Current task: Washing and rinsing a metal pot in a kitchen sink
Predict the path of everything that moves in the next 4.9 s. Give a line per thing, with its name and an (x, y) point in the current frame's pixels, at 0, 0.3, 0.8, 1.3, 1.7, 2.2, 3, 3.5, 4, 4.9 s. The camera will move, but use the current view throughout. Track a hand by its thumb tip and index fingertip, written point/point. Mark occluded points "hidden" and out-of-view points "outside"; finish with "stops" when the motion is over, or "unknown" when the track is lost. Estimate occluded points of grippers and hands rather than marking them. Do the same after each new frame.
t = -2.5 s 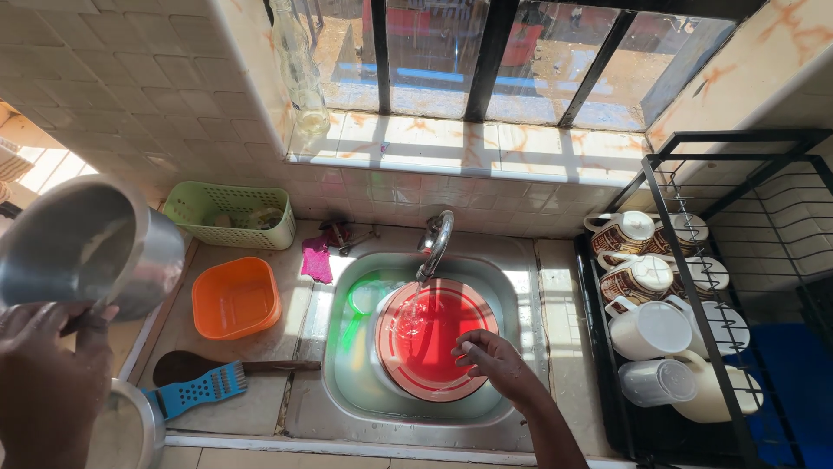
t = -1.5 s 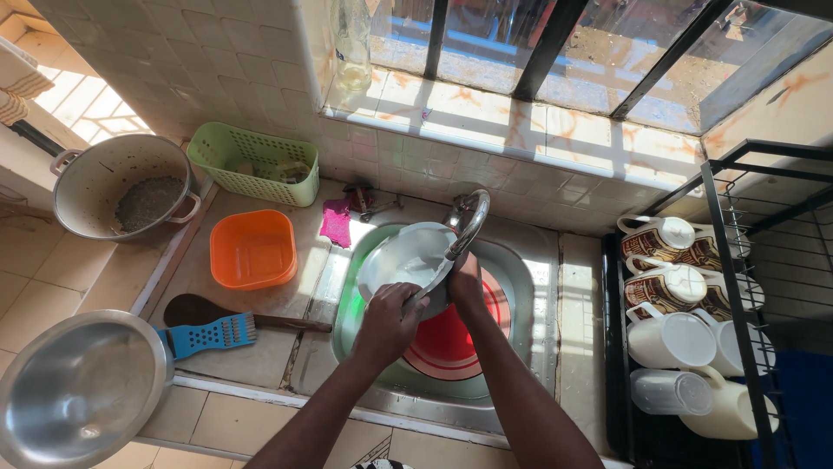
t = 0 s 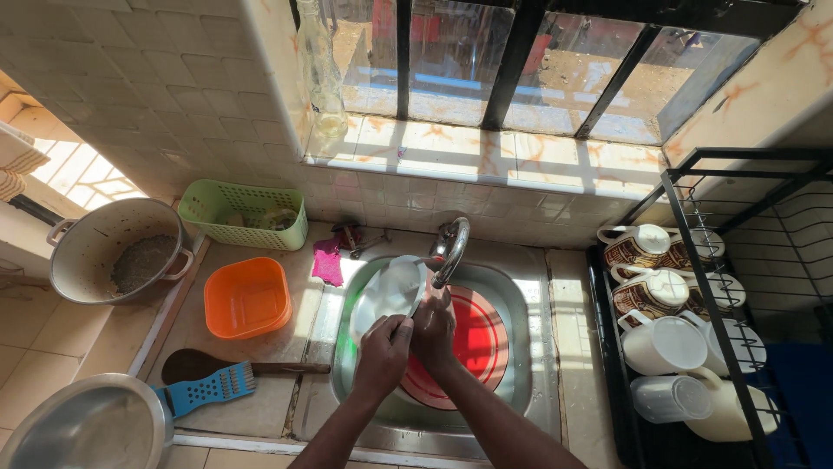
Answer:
small steel pot without handles: (394, 300) (406, 300) (394, 289) (409, 316) (421, 334) (433, 323) (440, 324) (455, 310) (451, 317) (463, 321)
left hand: (406, 322)/(413, 331) (410, 321)/(407, 338) (405, 313)/(415, 319) (369, 305)/(362, 326) (393, 288)/(406, 300) (430, 272)/(419, 280) (437, 265)/(430, 286) (411, 289)/(417, 269) (415, 281)/(420, 275) (460, 310)/(458, 306)
right hand: (428, 305)/(424, 311) (441, 279)/(436, 288) (414, 306)/(417, 309) (436, 278)/(426, 277) (454, 297)/(453, 318) (471, 286)/(472, 313) (490, 295)/(478, 317) (511, 310)/(495, 306) (503, 310)/(492, 307) (512, 306)/(492, 305)

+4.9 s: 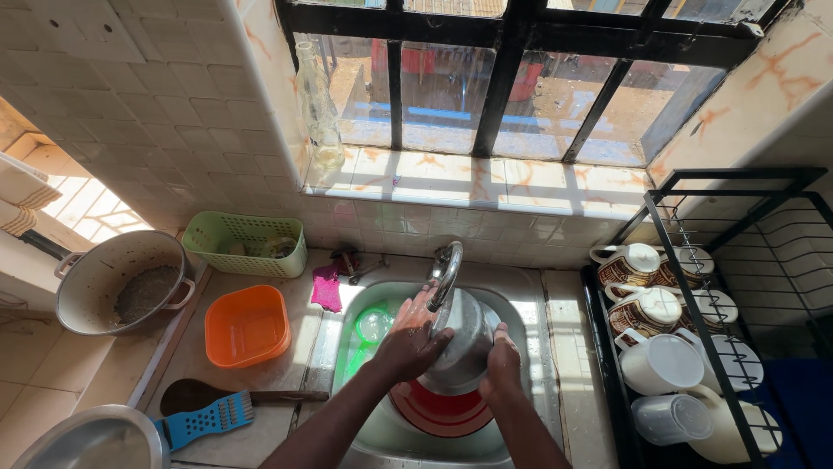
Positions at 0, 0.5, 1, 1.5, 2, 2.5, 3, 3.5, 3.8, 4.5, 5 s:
small steel pot without handles: (456, 341) (445, 333) (441, 345) (407, 328) (407, 339) (397, 338) (408, 332) (400, 336) (401, 334) (391, 298) (409, 317)
left hand: (451, 330)/(450, 326) (472, 346)/(474, 302) (434, 306)/(443, 294) (440, 337)/(437, 303) (389, 290)/(393, 304) (391, 298)/(388, 304) (398, 302)/(385, 323) (355, 306)/(375, 312) (359, 328)/(373, 299) (358, 307)/(361, 267) (381, 317)/(397, 278)
right hand: (504, 326)/(486, 325) (497, 314)/(475, 316) (485, 321)/(476, 319) (438, 298)/(428, 305) (414, 289)/(414, 308) (402, 308)/(405, 287) (441, 303)/(433, 304) (457, 310)/(416, 310) (432, 325)/(429, 298) (403, 342)/(400, 339) (417, 368)/(407, 341)

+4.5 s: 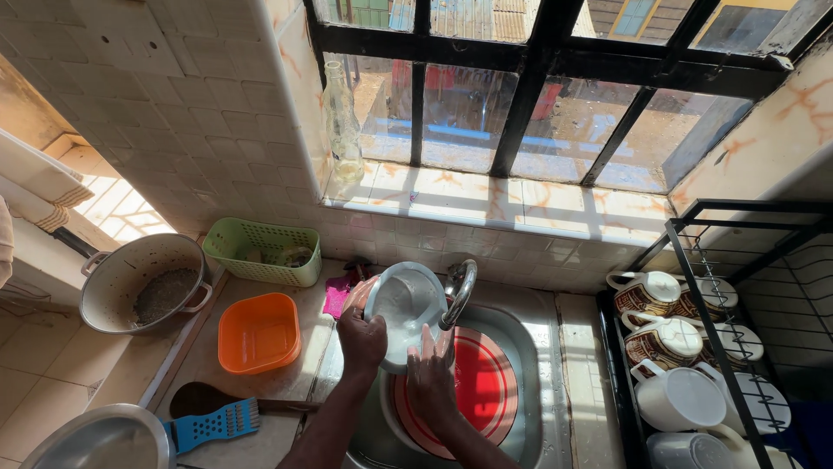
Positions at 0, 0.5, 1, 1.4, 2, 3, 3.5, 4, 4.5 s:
small steel pot without handles: (406, 314) (423, 334) (424, 330) (427, 343) (427, 349) (431, 338) (422, 345) (432, 328) (422, 348)
left hand: (374, 322)/(378, 281) (396, 333)/(414, 294) (393, 338)/(398, 299) (394, 334)/(420, 299) (396, 345)/(415, 308) (399, 332)/(428, 306) (396, 333)/(419, 304) (399, 338)/(420, 303) (395, 335)/(428, 306)
right hand: (417, 359)/(414, 356) (428, 387)/(419, 359) (401, 380)/(403, 381) (436, 363)/(429, 365) (429, 365)/(424, 371) (425, 368)/(424, 365) (415, 382)/(409, 376) (425, 367)/(426, 370) (433, 365)/(436, 372)

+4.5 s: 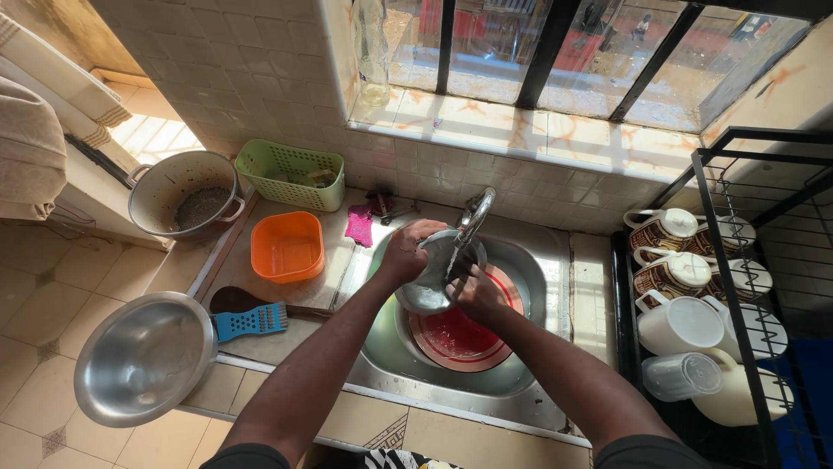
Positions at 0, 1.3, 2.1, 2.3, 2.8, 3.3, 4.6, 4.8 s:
small steel pot without handles: (439, 271) (439, 275) (436, 281) (437, 281) (447, 285) (439, 284) stops
left hand: (415, 256)/(447, 230) (415, 259)/(434, 233) (400, 283)/(412, 252) (402, 286)/(411, 261) (412, 283)/(419, 263) (406, 287)/(409, 261) (412, 281)/(410, 262) (419, 261)/(410, 257)
right hand: (449, 289)/(450, 296) (430, 313)/(418, 308) (426, 308)/(448, 318) (428, 299)/(439, 276) (418, 309)/(415, 297) (428, 318)/(431, 313) (458, 343)/(452, 333) (466, 317)/(460, 309)

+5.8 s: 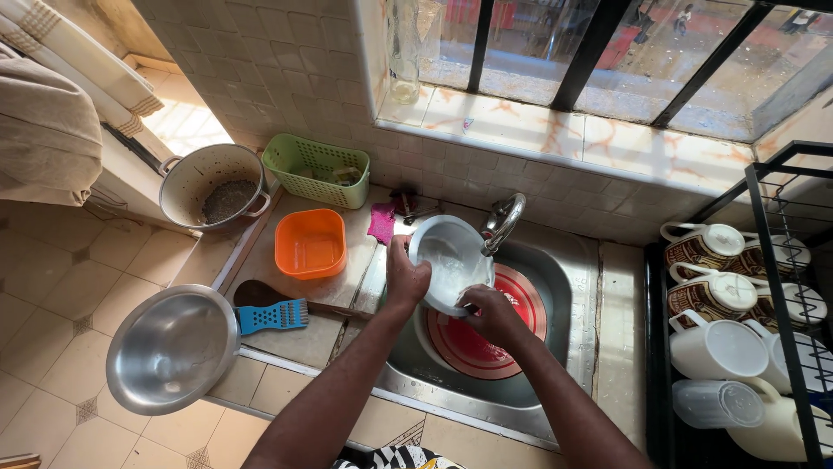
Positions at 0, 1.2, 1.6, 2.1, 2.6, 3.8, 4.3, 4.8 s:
small steel pot without handles: (450, 264) (469, 278) (482, 271) (447, 310) (459, 316) (140, 347) stops
left hand: (423, 264)/(412, 247) (440, 273)/(439, 260) (443, 283)/(443, 276) (405, 277)/(403, 276) (389, 308)/(403, 302) (99, 412)/(96, 411) (132, 338)/(96, 333) (261, 213)/(264, 213)
right hand: (461, 318)/(457, 307) (469, 319)/(452, 310) (444, 326)/(443, 314) (490, 310)/(476, 311) (493, 326)/(498, 332) (448, 381)/(436, 372) (464, 371)/(454, 349) (484, 379)/(476, 350)

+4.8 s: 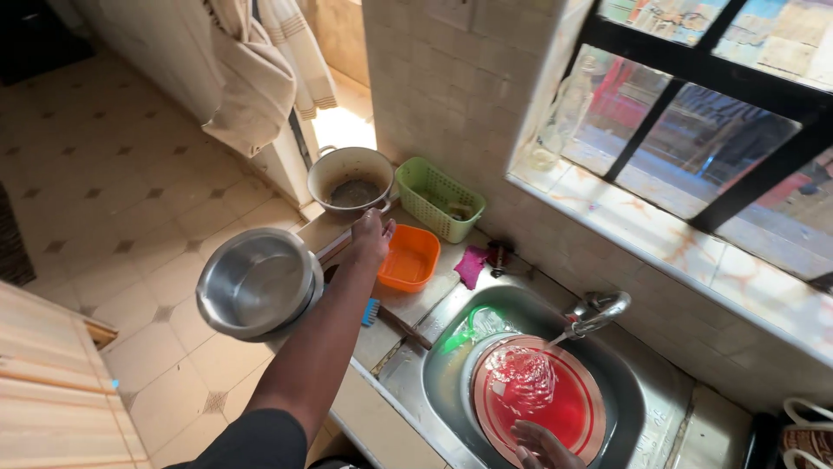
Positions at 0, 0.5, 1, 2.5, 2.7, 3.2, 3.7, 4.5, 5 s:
two-handled pot with cream interior: (351, 181) (346, 177) (385, 204) (523, 322) (516, 322) (525, 321) (528, 330) (523, 332) (526, 337)
left hand: (377, 213)/(378, 214) (362, 212)/(370, 198) (398, 279)/(403, 259) (475, 357)/(473, 313) (473, 349)/(470, 304) (480, 340)/(482, 296) (480, 343)/(486, 296) (506, 308)/(496, 300) (502, 313)/(485, 301)
right hand: (513, 457)/(515, 424) (514, 452)/(520, 425) (524, 455)/(520, 431) (483, 398)/(480, 355) (491, 382)/(484, 353) (486, 368)/(484, 347) (547, 357)/(536, 340) (525, 369)/(520, 353) (523, 378)/(521, 360)

